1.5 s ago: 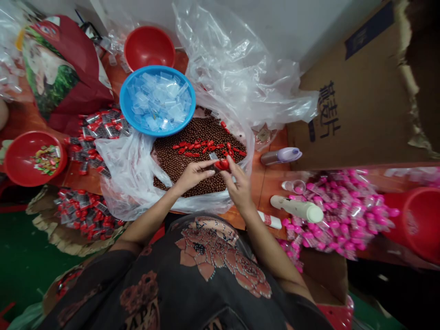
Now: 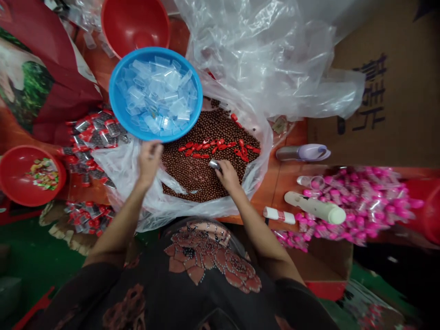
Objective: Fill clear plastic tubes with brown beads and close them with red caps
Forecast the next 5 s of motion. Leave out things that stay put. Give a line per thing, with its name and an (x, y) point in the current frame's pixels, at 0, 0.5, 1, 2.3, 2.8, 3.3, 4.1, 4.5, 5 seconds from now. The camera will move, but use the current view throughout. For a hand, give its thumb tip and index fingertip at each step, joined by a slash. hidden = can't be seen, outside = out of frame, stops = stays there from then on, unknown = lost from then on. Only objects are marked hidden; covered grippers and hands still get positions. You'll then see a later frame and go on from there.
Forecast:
clear plastic tube: (214, 165) (188, 167) (214, 164) (225, 185) (234, 191) (230, 195) (226, 197) (212, 197) (167, 182)
red cap: hidden hidden (242, 178) (235, 185) (239, 184) (239, 192) (227, 188) (212, 189) (165, 173)
left hand: (160, 147)/(159, 142) (189, 167)/(190, 163) (215, 164)/(216, 161) (230, 189)/(232, 181) (237, 190)/(235, 185) (233, 181)/(239, 179) (226, 180)/(230, 180) (213, 181)/(217, 186) (162, 167)/(173, 165)
right hand: (217, 170)/(215, 162) (204, 161)/(200, 155) (242, 184)/(240, 178) (241, 194)/(236, 183) (230, 198)/(236, 180) (234, 200)/(239, 182) (219, 203)/(226, 181) (207, 204)/(212, 190) (182, 190)/(184, 169)

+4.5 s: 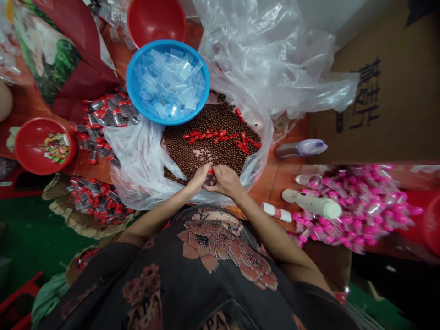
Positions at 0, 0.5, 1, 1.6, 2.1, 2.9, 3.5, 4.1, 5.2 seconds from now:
clear plastic tube: (210, 179) (169, 161) hidden hidden hidden hidden hidden hidden hidden
red cap: (210, 171) (168, 153) hidden hidden hidden hidden hidden hidden hidden
clear plastic tube: hidden hidden hidden hidden (204, 163) (201, 170) (221, 166) (229, 167) (233, 170)
red cap: hidden hidden (191, 138) (217, 161) (221, 161) (221, 167) (242, 173) (247, 174) (240, 169)
clear plastic tube: hidden hidden hidden hidden (212, 159) (212, 156) (216, 150) stops
left hand: (213, 163)/(216, 169) (166, 145)/(176, 146) (117, 95)/(124, 100) (166, 112)/(170, 106) (210, 171)/(213, 155) (207, 173)/(205, 165) (223, 170)/(223, 166) (232, 171)/(231, 165) (237, 175)/(240, 167)
right hand: (205, 185)/(211, 174) (183, 171)/(186, 152) (197, 149)/(191, 140) (213, 161)/(213, 163) (213, 160)/(211, 160) (227, 167)/(224, 168) (246, 178)/(242, 173) (250, 176)/(245, 171) (237, 179)/(238, 167)

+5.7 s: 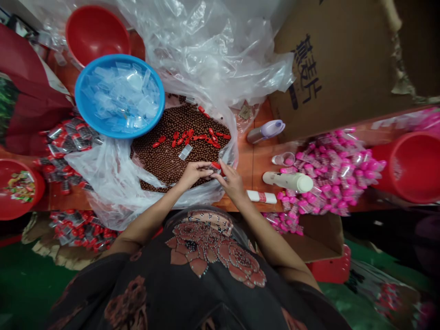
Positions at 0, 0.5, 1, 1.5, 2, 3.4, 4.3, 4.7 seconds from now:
clear plastic tube: (210, 170) (214, 169) (215, 178) (212, 179) (208, 182) hidden hidden hidden
red cap: (216, 166) (219, 165) (218, 171) (218, 174) (210, 174) hidden hidden hidden
clear plastic tube: (186, 152) (186, 152) (186, 152) (186, 152) (186, 152) (186, 154) (192, 151) (180, 108)
clear plastic tube: hidden hidden hidden hidden hidden hidden (181, 166) (201, 165)
left hand: (213, 172)/(214, 164) (219, 173)/(219, 164) (214, 159)/(223, 174) (214, 163)/(222, 162) (211, 163)/(219, 173) (134, 157)/(135, 151) (186, 171)/(183, 167) (202, 170)/(201, 164)
right hand: (215, 173)/(216, 160) (224, 167)/(220, 161) (211, 185)/(216, 166) (218, 178)/(226, 167) (202, 190)/(210, 167) (188, 159)/(178, 152) (197, 164)/(202, 149) (222, 179)/(219, 172)

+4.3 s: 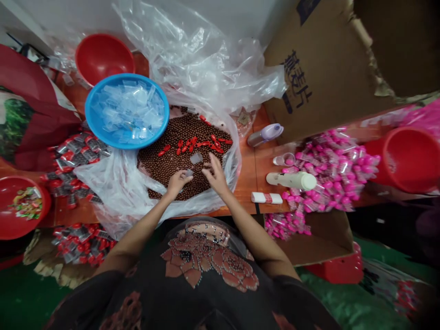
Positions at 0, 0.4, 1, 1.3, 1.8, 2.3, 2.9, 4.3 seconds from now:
clear plastic tube: (196, 158) (182, 119) stops
clear plastic tube: (188, 173) (206, 171) (213, 167) (208, 171) (194, 174) (193, 176) (197, 175) (205, 171)
red cap: hidden hidden hidden hidden (213, 150) (218, 159) (210, 167) (214, 163)
left hand: (192, 178)/(189, 174) (207, 176)/(206, 170) (215, 171)/(213, 166) (210, 175)/(209, 169) (193, 178)/(193, 170) (194, 179)/(193, 174) (197, 179)/(197, 172) (203, 175)/(205, 167)
right hand: (204, 170)/(208, 155) (228, 183)/(225, 176) (231, 179)/(226, 173) (223, 170)/(219, 166) (215, 159)/(213, 151) (221, 165)/(220, 159) (211, 168)/(210, 168) (216, 169)/(212, 159)

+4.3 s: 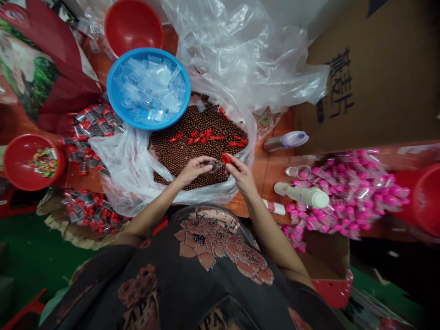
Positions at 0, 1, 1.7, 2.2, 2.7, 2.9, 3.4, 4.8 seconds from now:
clear plastic tube: (215, 164) (221, 170) (227, 176) (225, 172) (216, 162) (217, 167) (224, 176) (192, 182)
red cap: (226, 159) (224, 164) (231, 167) (228, 162) (217, 151) (219, 156) hidden (193, 173)
left hand: (212, 168)/(216, 160) (223, 174)/(224, 166) (229, 156)/(234, 173) (225, 152)/(239, 157) (209, 143)/(228, 153) (212, 146)/(228, 158) (226, 161)/(232, 177) unknown
right hand: (227, 165)/(225, 154) (230, 168)/(227, 161) (222, 181)/(229, 163) (250, 165)/(245, 160) unknown

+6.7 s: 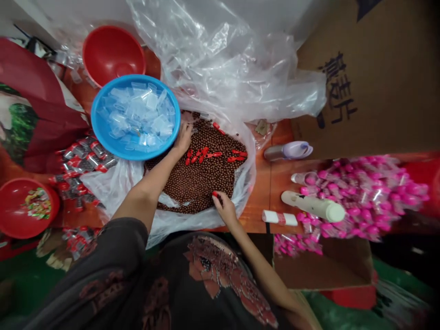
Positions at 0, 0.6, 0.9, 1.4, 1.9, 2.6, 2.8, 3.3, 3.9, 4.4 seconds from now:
clear plastic tube: (188, 123) (199, 176) (212, 171) (213, 182) (216, 186) (213, 191) (212, 192) (205, 191) (207, 191) (211, 196)
red cap: (216, 194) (229, 192) (237, 191) (236, 184) (230, 179) (216, 186) (213, 184) (206, 185) (209, 185) (210, 188)
left hand: (190, 133)/(194, 127) (202, 178)/(202, 175) (215, 176)/(215, 172) (216, 184)/(213, 178) (217, 193)/(218, 181) (220, 196)/(222, 189) (218, 195)/(219, 187) (211, 196)/(211, 186) (214, 196)/(215, 187) (204, 184)/(213, 182)
right hand: (215, 197)/(214, 192) (226, 196)/(224, 188) (231, 197)/(237, 183) (233, 190)/(233, 183) (230, 188)/(229, 178) (224, 194)/(220, 187) (215, 203)/(217, 184) (220, 186)/(216, 185) (218, 193)/(216, 186) (213, 205)/(212, 185)

